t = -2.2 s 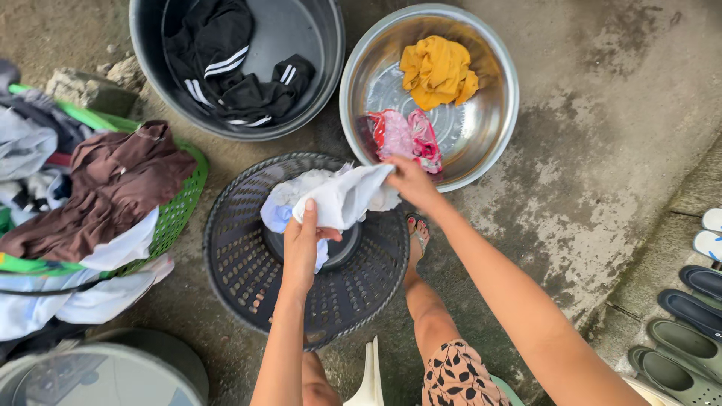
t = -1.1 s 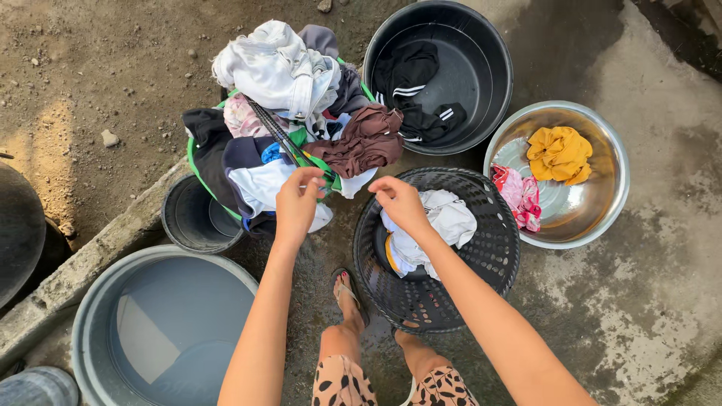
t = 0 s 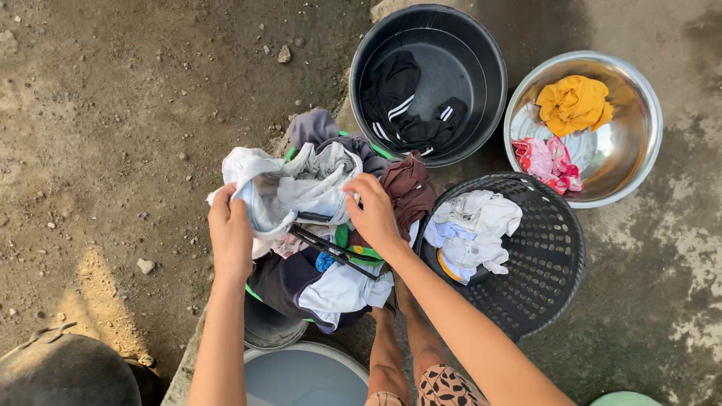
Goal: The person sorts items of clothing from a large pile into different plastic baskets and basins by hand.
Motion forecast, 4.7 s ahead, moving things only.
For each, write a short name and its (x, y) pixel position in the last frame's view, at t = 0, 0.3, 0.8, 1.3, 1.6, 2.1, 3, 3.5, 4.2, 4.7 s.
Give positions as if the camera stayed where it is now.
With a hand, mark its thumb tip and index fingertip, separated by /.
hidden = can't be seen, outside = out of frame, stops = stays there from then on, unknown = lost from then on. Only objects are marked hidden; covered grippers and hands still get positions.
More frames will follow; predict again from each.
pale denim shorts: (276, 189) (295, 201) (315, 160) (386, 51) (405, 73) (408, 91) stops
light grey garment: (327, 169) (326, 209) (515, 201) (576, 162) (553, 151) stops
brown garment: (408, 192) (408, 192) (408, 192) (408, 192) (408, 192) (378, 205) (467, 154) (567, 122) (536, 132) (536, 132)
green basket with black handles: (327, 237) (327, 237) (327, 237) (327, 237) (327, 237) (327, 237) (327, 237) (327, 237) (311, 212) (316, 209)
left hand: (238, 200)/(244, 187) (289, 211)/(297, 196) (336, 122)/(337, 115) outside outside (328, 204)/(323, 192) (485, 199)/(483, 150) (326, 184)/(322, 175) (282, 248)/(271, 236) (283, 245)/(283, 232)
right hand: (347, 196)/(346, 186) (327, 169)/(330, 163) (609, 210)/(597, 185) (612, 166)/(608, 168) (534, 191)/(535, 186) (398, 223)/(385, 193) (491, 173)/(500, 151) (514, 158)/(522, 139) (369, 168)/(375, 153) (337, 168)/(324, 154)

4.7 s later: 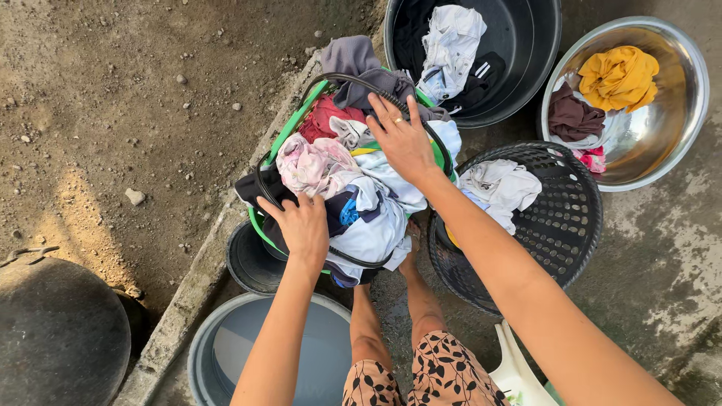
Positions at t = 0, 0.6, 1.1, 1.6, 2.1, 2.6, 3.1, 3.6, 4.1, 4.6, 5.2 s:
pink and white patterned garment: (307, 161) (352, 129) (505, 215) (536, 265) (559, 289) (630, 246) (621, 205) stops
pink and white floral garment: (331, 175) (364, 180) (483, 177) (498, 217) (533, 231) (526, 228) (540, 224) (605, 206) (609, 159) stops
pale blue shirt with green and yellow trim: (406, 169) (406, 169) (406, 169) (406, 169) (406, 169) (406, 169) (406, 169) (406, 169) (406, 169) (428, 178) (361, 211)
green basket with black handles: (347, 175) (383, 188) stops
left hand: (311, 208)/(312, 194) (339, 148)/(346, 129) (559, 261)/(577, 221) (522, 232)/(522, 209) (567, 248)/(570, 240) (576, 241)/(572, 242) (608, 232)/(600, 239) (649, 239)/(631, 227) (462, 206)/(458, 193) (372, 242)/(367, 234) (394, 220)/(383, 194)
right hand: (383, 136)/(371, 118) (384, 177)/(392, 127) (497, 209)/(475, 187) (577, 271)/(561, 250) (597, 296)/(586, 278) (679, 270)/(666, 252) (662, 258)/(651, 232) (656, 240)/(658, 223) (536, 189)/(529, 183) (417, 197)/(424, 184) (434, 238)/(430, 225)

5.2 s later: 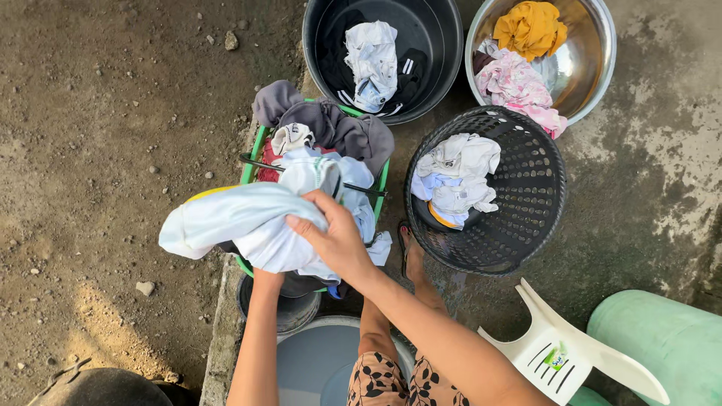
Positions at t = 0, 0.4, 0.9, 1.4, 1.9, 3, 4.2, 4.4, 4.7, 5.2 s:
pale blue shirt with green and yellow trim: (254, 223) (232, 182) (318, 174) (392, 171) (517, 183) (446, 150) stops
pale blue shirt with navy trim: (328, 242) (328, 242) (328, 242) (328, 242) (328, 242) (328, 242) (286, 206) (234, 211) (167, 244) (447, 124)
left hand: (292, 218)/(277, 199) (173, 171)/(198, 134) (279, 143)/(298, 139) (447, 207)/(445, 183) (485, 157)/(477, 156) (427, 209)/(426, 207) (292, 212)/(274, 197) (218, 218)/(215, 217) (154, 246)/(171, 229) (377, 176)/(373, 162)
right hand: (288, 220)/(291, 210) (353, 193)/(357, 155) (377, 177)/(366, 147) (438, 199)/(423, 178) (604, 172)/(580, 159) (474, 198)/(474, 193) (300, 184)/(303, 181) (303, 187)/(305, 180) (287, 218)/(277, 175) (523, 110)/(495, 85)

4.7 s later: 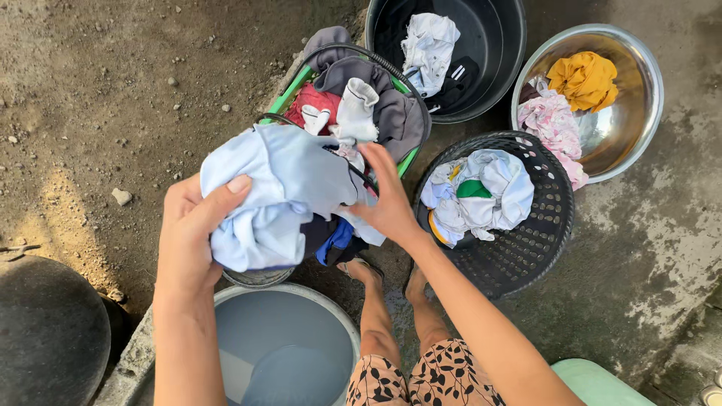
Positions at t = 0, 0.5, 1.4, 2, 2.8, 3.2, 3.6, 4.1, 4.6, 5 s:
pale blue shirt with navy trim: (276, 192) (566, 167) (532, 205) (518, 216) stops
white sock with black stripes: (315, 118) (315, 118) (315, 118) (315, 118) (324, 130) (303, 159) (252, 172) (436, 151) (491, 170) (491, 170)
pink garment with yellow print: hidden (394, 196) (394, 196) (351, 177) (379, 170) (418, 180) (445, 166) (497, 196) (543, 222) (533, 212)
left hand: (242, 186)/(258, 173) (494, 197)/(482, 179) (388, 216)/(390, 209) (350, 222)/(342, 204) (344, 152)/(367, 130) (309, 160)/(299, 155) (245, 158)/(240, 155) (457, 89)/(463, 68) (504, 161)/(497, 148) (483, 187)/(472, 168)
right hand: (348, 201)/(358, 153) (639, 182)/(613, 147) (496, 185)/(492, 180) (373, 173)/(374, 169) (389, 165)/(399, 138) (446, 179)/(450, 168) (471, 177)/(473, 152) (427, 210)/(429, 170) (552, 202)/(549, 191) (550, 197)/(549, 188)

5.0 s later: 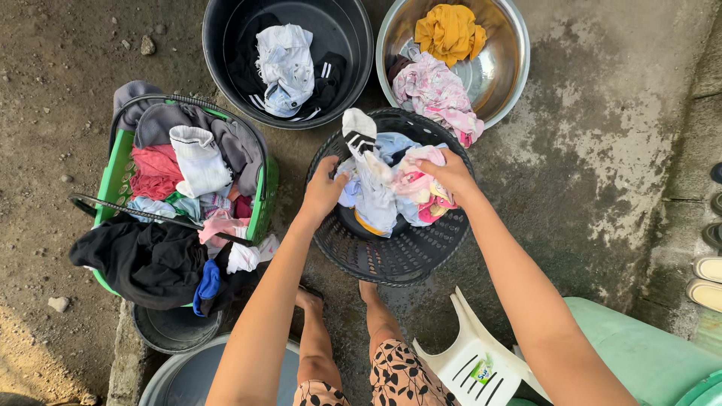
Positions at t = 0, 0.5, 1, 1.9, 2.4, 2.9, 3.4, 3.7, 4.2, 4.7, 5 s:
white sock with black stripes: (367, 152) (355, 178) stops
pink garment with yellow print: (426, 180) (452, 81) (403, 77) stops
white sock with dark-edged cuff: (200, 160) (200, 160) (200, 160) (244, 192) (296, 176) (345, 161) (391, 146) (402, 153) stops
white garment with pink diamonds: hidden (262, 250) (262, 250) (274, 236) (318, 147) (466, 147) (360, 171) (364, 164) stops
narrow pink garment: (222, 228) (222, 228) (219, 225) (223, 228) (234, 174) stops
large black garment: (144, 259) (144, 259) (144, 259) (144, 259) (144, 259) (144, 259) (144, 259) (146, 256) (56, 243) (286, 132) (386, 155)
left hand: (346, 176)/(335, 159) (240, 180)/(246, 169) (189, 234)/(191, 221) (195, 228)/(199, 231) (206, 255)/(206, 227) (381, 188)/(383, 167) (304, 175)/(300, 151) (170, 282)/(119, 274) (60, 360)/(33, 326) (192, 230)/(178, 171) (307, 204)/(300, 149)
right hand: (418, 165)/(423, 154) (464, 92)/(479, 79) (243, 223)/(217, 214) (250, 232)/(249, 223) (302, 121)/(299, 114) (498, 136)/(492, 116) (390, 163)/(391, 147) (226, 258)/(218, 262) (119, 269)/(140, 209) (389, 216)/(388, 176) (483, 200)/(455, 174)

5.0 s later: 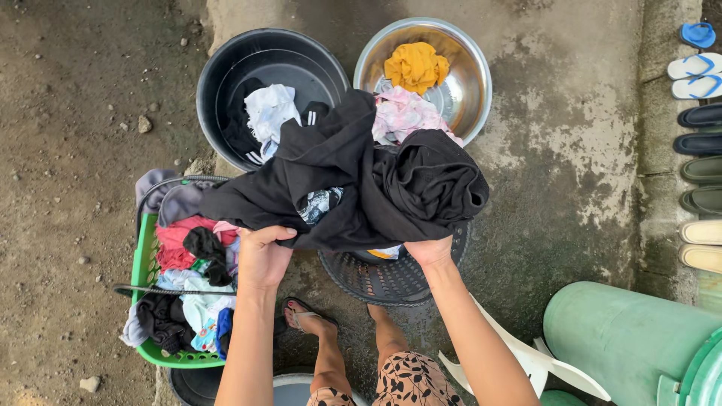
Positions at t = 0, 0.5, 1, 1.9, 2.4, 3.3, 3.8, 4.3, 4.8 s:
large black garment: (355, 180) (427, 134) (437, 41) (421, 46) stops
black garment with blue band: (226, 332) (226, 332) (226, 332) (260, 300) (277, 290) (435, 158) (366, 104) stops
small white garment with yellow marks: hidden hidden hidden hidden hidden (245, 294) (245, 294) (262, 291) (266, 287)
pale mint garment: (205, 304) (205, 304) (205, 304) (205, 304) (205, 304) (205, 304) (205, 304) (205, 304) (226, 280)
left hand: (289, 233)/(274, 188) (446, 201)/(460, 153) (352, 213)/(351, 191) (202, 330)/(203, 321) (237, 298)/(245, 282) (321, 240)/(325, 227) (222, 293)/(228, 288) (221, 319)/(210, 307) (235, 300)/(228, 297)
right hand: (443, 196)/(414, 180) (458, 161)/(468, 135) (447, 75)/(445, 59) (263, 303)/(247, 291) (257, 298)/(257, 273) (432, 146)/(436, 140) (318, 213)/(311, 218) (268, 279)/(264, 268) (268, 270)/(260, 264)

